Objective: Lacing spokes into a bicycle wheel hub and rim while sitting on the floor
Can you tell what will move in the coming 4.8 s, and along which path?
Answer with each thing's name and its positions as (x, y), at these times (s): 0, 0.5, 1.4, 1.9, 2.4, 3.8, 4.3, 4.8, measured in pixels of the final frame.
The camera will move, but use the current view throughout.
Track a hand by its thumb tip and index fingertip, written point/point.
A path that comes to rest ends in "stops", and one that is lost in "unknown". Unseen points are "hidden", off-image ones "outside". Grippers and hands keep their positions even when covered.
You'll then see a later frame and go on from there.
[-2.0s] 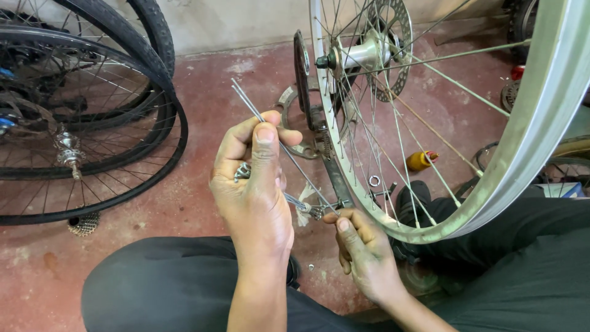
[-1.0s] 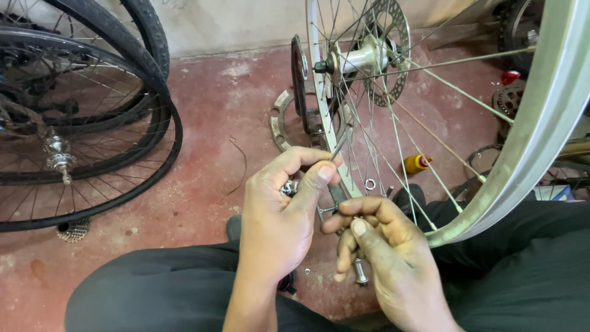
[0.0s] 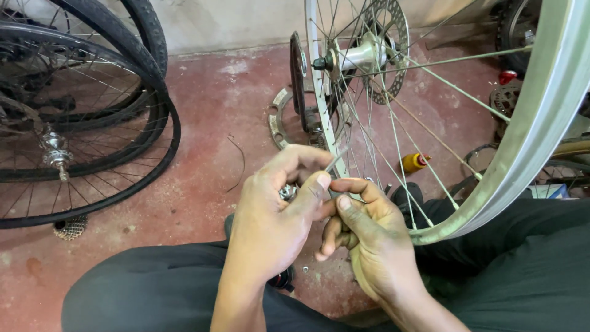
pair of thin metal spokes: (332, 164) (336, 175) (341, 182) (341, 185) (337, 189) (335, 190) (336, 194) (336, 195)
small round metal spoke wrench: (287, 192) (282, 196) (282, 201) stops
left hand: (321, 184)/(329, 170) (321, 193)/(332, 186) (327, 199)/(331, 198) (327, 203)/(329, 205) (323, 208)/(324, 207) (321, 198)/(321, 197) (320, 201)/(320, 202) (321, 204)/(320, 204)
right hand: (343, 201)/(333, 188) (346, 201)/(335, 196) (368, 176)/(356, 184) (374, 168)/(362, 170) (366, 179)/(339, 177) (367, 179)/(360, 191) (363, 181)/(357, 209) (365, 187)/(353, 202)

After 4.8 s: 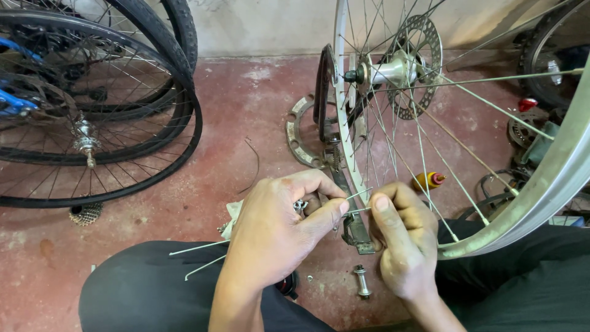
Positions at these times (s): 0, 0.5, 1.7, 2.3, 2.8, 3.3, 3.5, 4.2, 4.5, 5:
pair of thin metal spokes: (353, 204) (354, 204) (354, 205) (355, 215) (353, 212) (353, 207) (353, 208) (350, 214) (346, 219) (346, 222)
small round metal spoke wrench: (300, 206) (301, 206) (299, 205) (302, 211) (301, 209) (296, 205) (295, 207) (293, 212) stops
left hand: (340, 211)/(338, 211) (341, 211)/(340, 210) (341, 212)/(342, 209) (339, 221)/(340, 221) (339, 218)/(338, 218) (339, 212)/(340, 212) (338, 215)/(342, 214) (335, 220)/(335, 219) (330, 224)/(332, 222) (331, 227)/(333, 227)
right hand: (382, 198)/(368, 212) (380, 200)/(367, 207) (399, 194)/(365, 212) (376, 189)/(380, 178) (365, 193)/(350, 197) (365, 205)/(371, 188) (365, 206)/(361, 192) (375, 205)/(363, 194) (368, 210)/(352, 204) (375, 203)/(363, 216)

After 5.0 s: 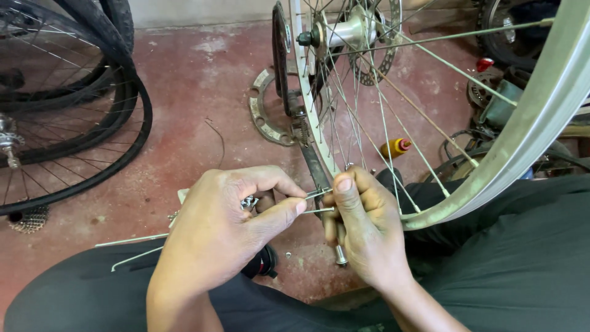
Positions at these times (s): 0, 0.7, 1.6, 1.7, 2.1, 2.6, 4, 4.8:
pair of thin metal spokes: (312, 205) (312, 206) (311, 209) (308, 209) (314, 216) (323, 223) hidden hidden
small round metal spoke wrench: (248, 202) (251, 202) (246, 204) (246, 206) (250, 213) (266, 226) (268, 183) (255, 183)
left hand: (293, 212)/(297, 212) (295, 216)/(297, 213) (295, 218)/(300, 213) (293, 218)/(297, 212) (300, 226)/(304, 220) (310, 233)/(314, 229) (280, 169)/(279, 182) (256, 161)/(262, 177)
right hand: (341, 181)/(330, 196) (331, 188)/(327, 198) (329, 187)/(329, 213) (324, 192)/(323, 200) (329, 194)/(330, 221) (341, 213)/(321, 225) (322, 196)/(329, 197) (288, 199)/(291, 196)

